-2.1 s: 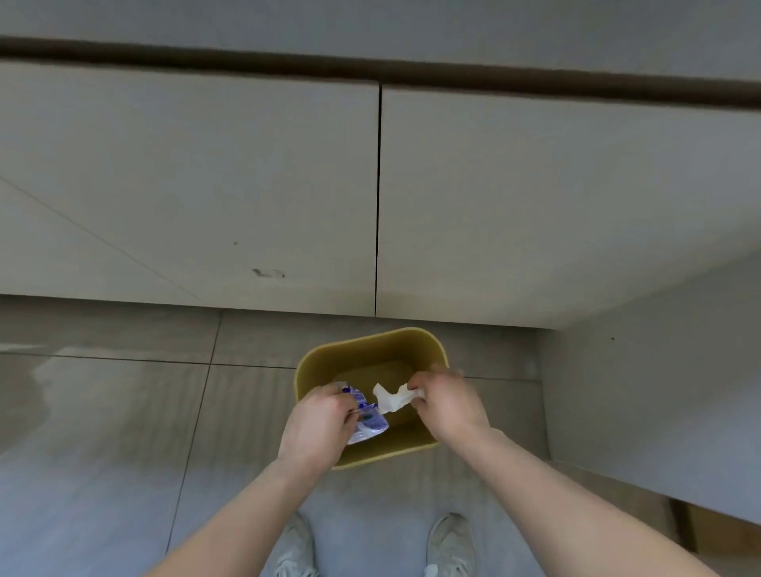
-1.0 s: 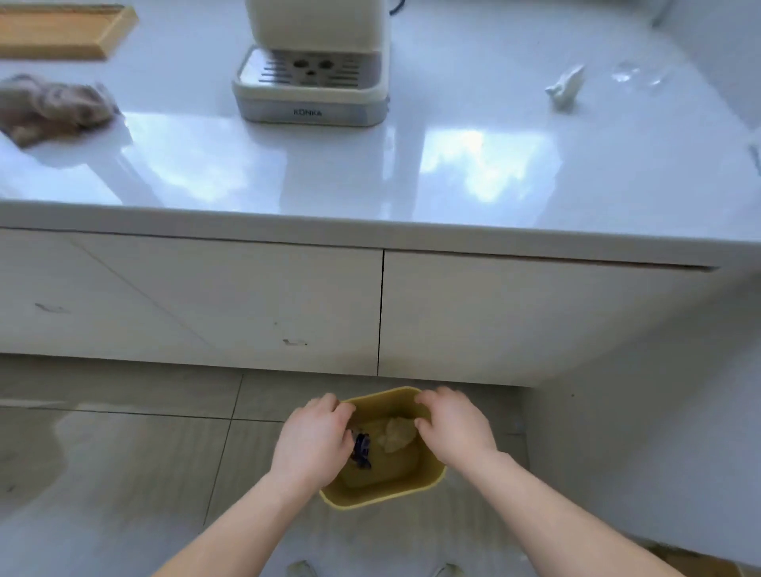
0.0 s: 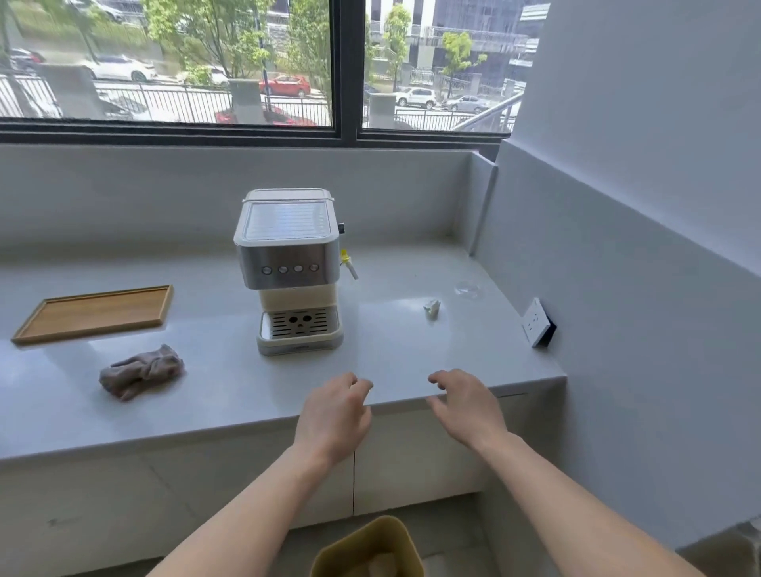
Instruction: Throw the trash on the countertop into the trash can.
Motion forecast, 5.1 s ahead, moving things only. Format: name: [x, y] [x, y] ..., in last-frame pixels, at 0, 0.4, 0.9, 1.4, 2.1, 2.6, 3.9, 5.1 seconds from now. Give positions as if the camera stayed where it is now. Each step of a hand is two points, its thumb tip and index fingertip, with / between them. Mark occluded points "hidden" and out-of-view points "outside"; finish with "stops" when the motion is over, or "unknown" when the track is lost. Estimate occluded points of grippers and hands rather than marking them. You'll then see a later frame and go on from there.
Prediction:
small crumpled paper wad: [432, 309] [432, 309] [432, 309] hidden hidden hidden [351, 508] outside
clear plastic lid: [467, 290] [467, 290] [467, 290] [457, 285] [448, 292] [435, 333] [408, 489] hidden
left hand: [361, 402]/[366, 388] [407, 347]/[407, 331] [435, 303]/[429, 292] [429, 305]/[433, 308] [404, 305]/[406, 308] [372, 350]/[377, 352] [349, 498]/[353, 501] outside/[351, 576]
right hand: [433, 392]/[431, 375] [461, 332]/[460, 320] [465, 288]/[467, 278] [453, 289]/[460, 278] [446, 298]/[453, 283] [428, 343]/[443, 316] [401, 503]/[413, 468] outside/[376, 562]

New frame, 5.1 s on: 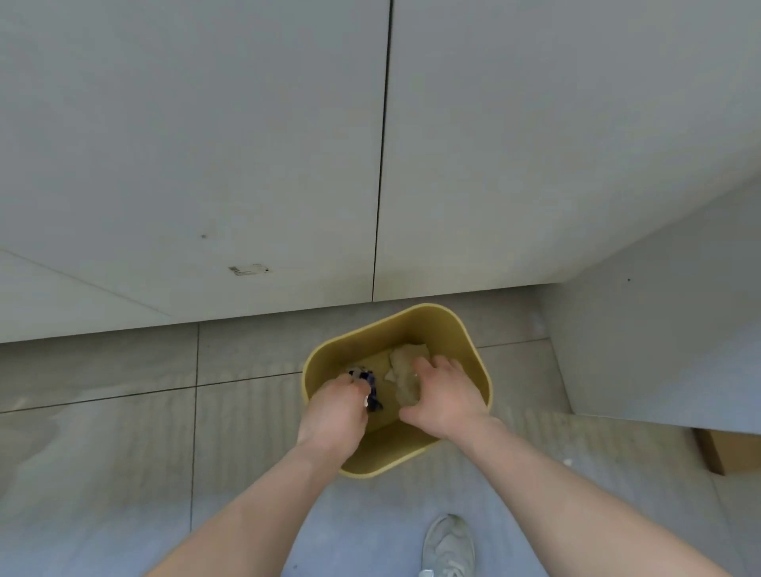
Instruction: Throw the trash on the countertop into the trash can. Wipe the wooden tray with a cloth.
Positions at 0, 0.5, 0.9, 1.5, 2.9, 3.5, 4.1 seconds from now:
small crumpled paper wad: [365, 400] [377, 372] [377, 372] [377, 372] hidden hidden hidden
left hand: [360, 395]/[369, 382] [360, 395]/[363, 358] [326, 390]/[323, 348] unknown
right hand: [398, 409]/[409, 366] [410, 393]/[422, 358] [420, 376]/[436, 330] unknown

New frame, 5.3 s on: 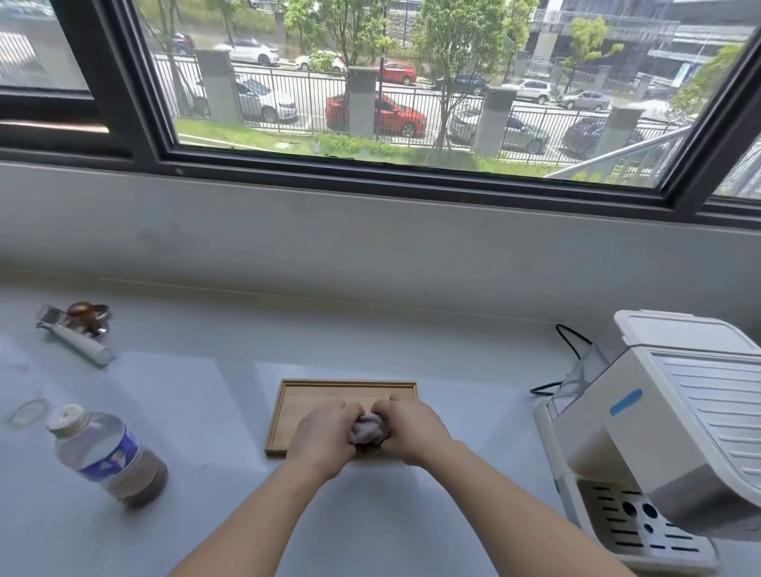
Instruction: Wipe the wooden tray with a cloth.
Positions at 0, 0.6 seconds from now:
gray-brown cloth: [369, 431] [363, 410]
left hand: [355, 439]/[359, 422] [353, 411]/[358, 394]
right hand: [382, 434]/[381, 422] [377, 412]/[375, 400]

